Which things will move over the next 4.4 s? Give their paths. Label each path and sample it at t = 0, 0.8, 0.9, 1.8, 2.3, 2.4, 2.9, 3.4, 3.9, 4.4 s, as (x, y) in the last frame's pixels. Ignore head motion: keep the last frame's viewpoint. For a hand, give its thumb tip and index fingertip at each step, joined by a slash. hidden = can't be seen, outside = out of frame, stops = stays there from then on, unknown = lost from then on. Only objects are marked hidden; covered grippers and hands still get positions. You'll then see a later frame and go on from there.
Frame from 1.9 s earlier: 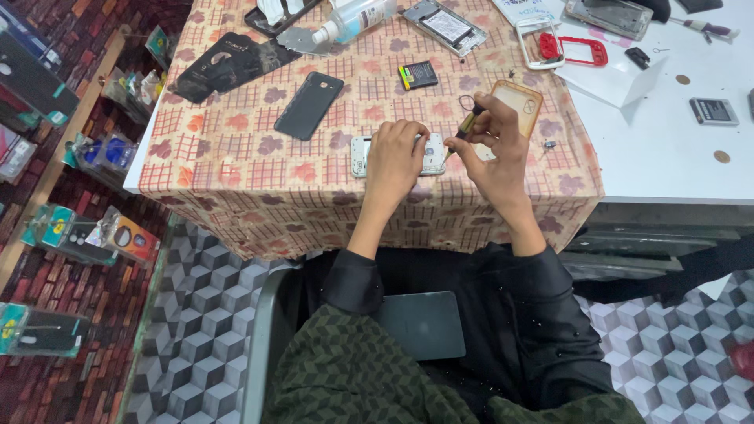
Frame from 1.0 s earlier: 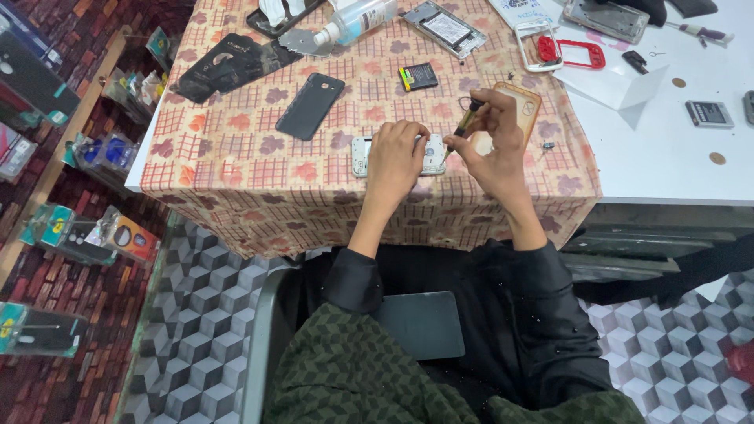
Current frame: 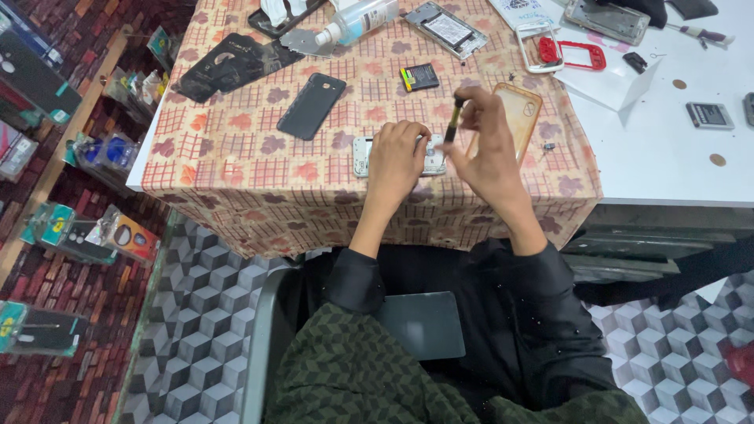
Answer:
black and green precision screwdriver: (452, 126) (458, 131) (461, 129) (463, 129) (483, 127) (482, 128) (493, 127) (497, 126) (489, 131) (484, 132)
left hand: (427, 140)/(425, 136) (427, 141)/(425, 136) (428, 141)/(425, 139) (427, 142)/(425, 138) (436, 152)/(434, 149) (436, 164)/(437, 160) (439, 169)/(436, 160) (441, 163)/(443, 151) (430, 165)/(427, 159) (433, 165)/(432, 159)
right hand: (447, 145)/(468, 95) (443, 156)/(475, 103) (452, 141)/(474, 97) (463, 148)/(485, 96) (475, 140)/(520, 91) (472, 142)/(516, 98) (481, 139)/(537, 94) (483, 138)/(541, 95) (478, 144)/(529, 99) (474, 145)/(520, 100)

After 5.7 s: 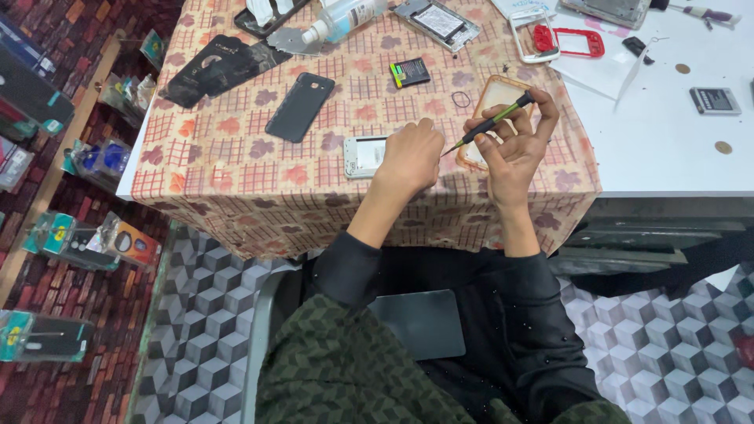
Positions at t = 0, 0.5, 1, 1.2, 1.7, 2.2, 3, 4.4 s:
black and green precision screwdriver: (487, 125) (486, 127) (477, 129) (479, 129) (468, 131) (455, 124) (478, 116) (490, 129)
right hand: (475, 137)/(533, 92) (475, 137)/(531, 91) (468, 141)/(514, 97) (471, 141)/(518, 96) (456, 142)/(497, 99) (444, 143)/(469, 89) (474, 125)/(517, 82) (481, 138)/(535, 95)

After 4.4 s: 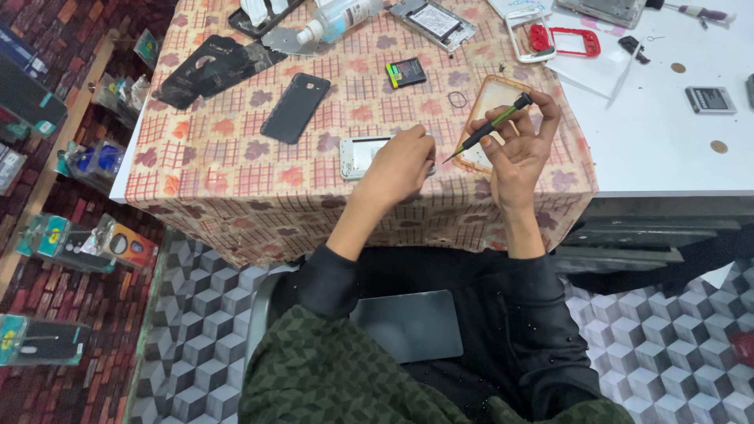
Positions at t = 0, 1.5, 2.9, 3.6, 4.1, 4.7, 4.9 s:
left hand: (430, 161)/(426, 154) (426, 158)/(422, 156) (431, 165)/(427, 158) (431, 161)/(428, 155) (425, 162)/(426, 152) (424, 145)/(420, 137) (424, 150)/(421, 144)
right hand: (478, 138)/(531, 94) (466, 140)/(508, 102) (477, 134)/(530, 96) (476, 137)/(529, 98) (474, 136)/(527, 97) (468, 138)/(516, 101) (467, 140)/(510, 103)

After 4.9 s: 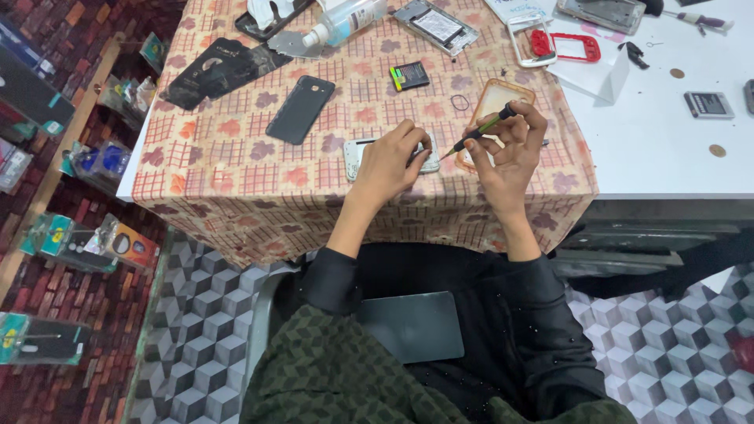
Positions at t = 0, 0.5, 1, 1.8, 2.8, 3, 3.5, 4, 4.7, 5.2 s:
black and green precision screwdriver: (477, 132) (476, 130) (460, 123) (465, 118) (501, 136) (508, 140) (517, 141) (518, 149) (476, 151) (483, 146)
white smartphone without back cover: (391, 157) (394, 156) (395, 155) (396, 155) (391, 160) (391, 160) (391, 160) (391, 160) (395, 170) (400, 170)
left hand: (427, 153)/(423, 147) (430, 153)/(426, 147) (431, 151)/(427, 146) (433, 160)/(432, 154) (427, 165)/(434, 155) (427, 163)/(432, 155) (429, 159)/(429, 154) (425, 156)/(426, 150) (435, 184)/(432, 148) (444, 193)/(434, 150)
right hand: (468, 143)/(511, 106) (469, 140)/(511, 102) (458, 135)/(478, 90) (463, 132)/(491, 82) (491, 147)/(538, 113) (499, 149)/(550, 117) (506, 149)/(563, 117) (508, 157)/(567, 121) (466, 158)/(513, 120) (471, 154)/(518, 119)

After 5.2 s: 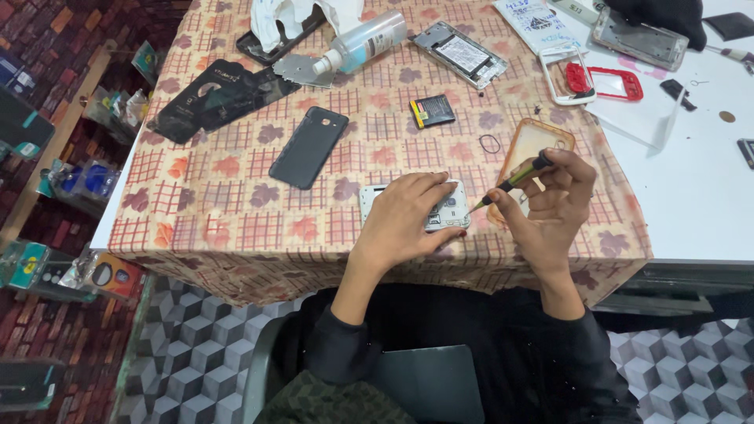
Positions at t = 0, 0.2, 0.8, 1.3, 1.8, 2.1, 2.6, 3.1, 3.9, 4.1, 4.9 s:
black and green precision screwdriver: (507, 185) (508, 188) (508, 189) (507, 189) (529, 178) (529, 178) (525, 178) (521, 179) stops
white smartphone without back cover: (413, 206) (414, 206) (413, 205) (413, 205) (411, 206) (410, 206) (408, 206) (407, 204) (403, 181) (410, 185) (403, 182)
left hand: (461, 232)/(450, 184) (462, 231)/(451, 185) (460, 231)/(450, 186) (459, 230)/(450, 185) (458, 232)/(462, 211) (456, 230)/(456, 212) (453, 230)/(456, 209) (444, 231)/(440, 188) (413, 195)/(442, 168) (426, 198)/(452, 177) (423, 202)/(436, 186)
right hand: (493, 192)/(548, 158) (495, 196)/(550, 164) (494, 197)/(551, 161) (493, 195)/(550, 161) (516, 180)/(584, 150) (516, 179)/(587, 145) (512, 178)/(580, 147) (507, 181)/(572, 151) stops

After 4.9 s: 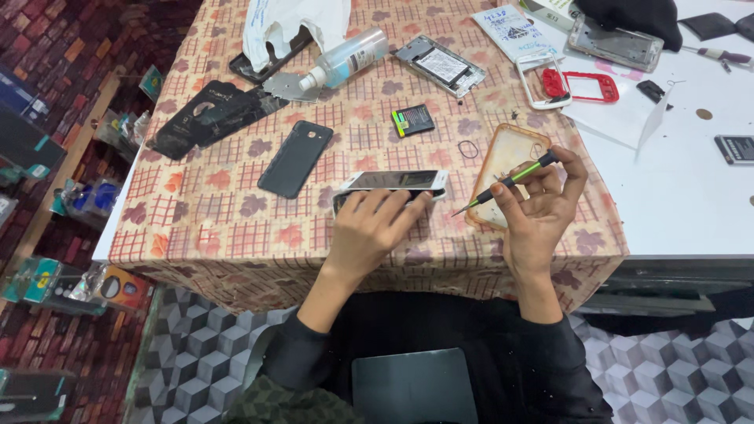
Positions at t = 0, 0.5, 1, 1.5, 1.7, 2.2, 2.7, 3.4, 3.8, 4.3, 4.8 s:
black and green precision screwdriver: (503, 185) (503, 184) (446, 170) (521, 175) (533, 181) (555, 162) (544, 181) (531, 189) (540, 186) (505, 199) (500, 200)
white smartphone without back cover: (391, 188) (351, 162) (315, 174) (388, 190) (397, 201) (399, 212) (401, 208) stops
left hand: (412, 208)/(423, 192) (354, 176)/(337, 165) (311, 172)/(284, 148) (416, 181)/(423, 147) (425, 192)/(432, 168) (440, 226)/(431, 188) (438, 235)/(436, 196) (441, 235)/(439, 197) stops
right hand: (491, 186)/(552, 153) (502, 175)/(522, 146) (434, 183)/(433, 180) (505, 184)/(505, 178) (514, 194)/(514, 184) (547, 174)/(601, 121) (528, 199)/(587, 143) (520, 202)/(581, 166) (522, 199)/(596, 165) (491, 214)/(555, 174) (487, 215)/(545, 175)

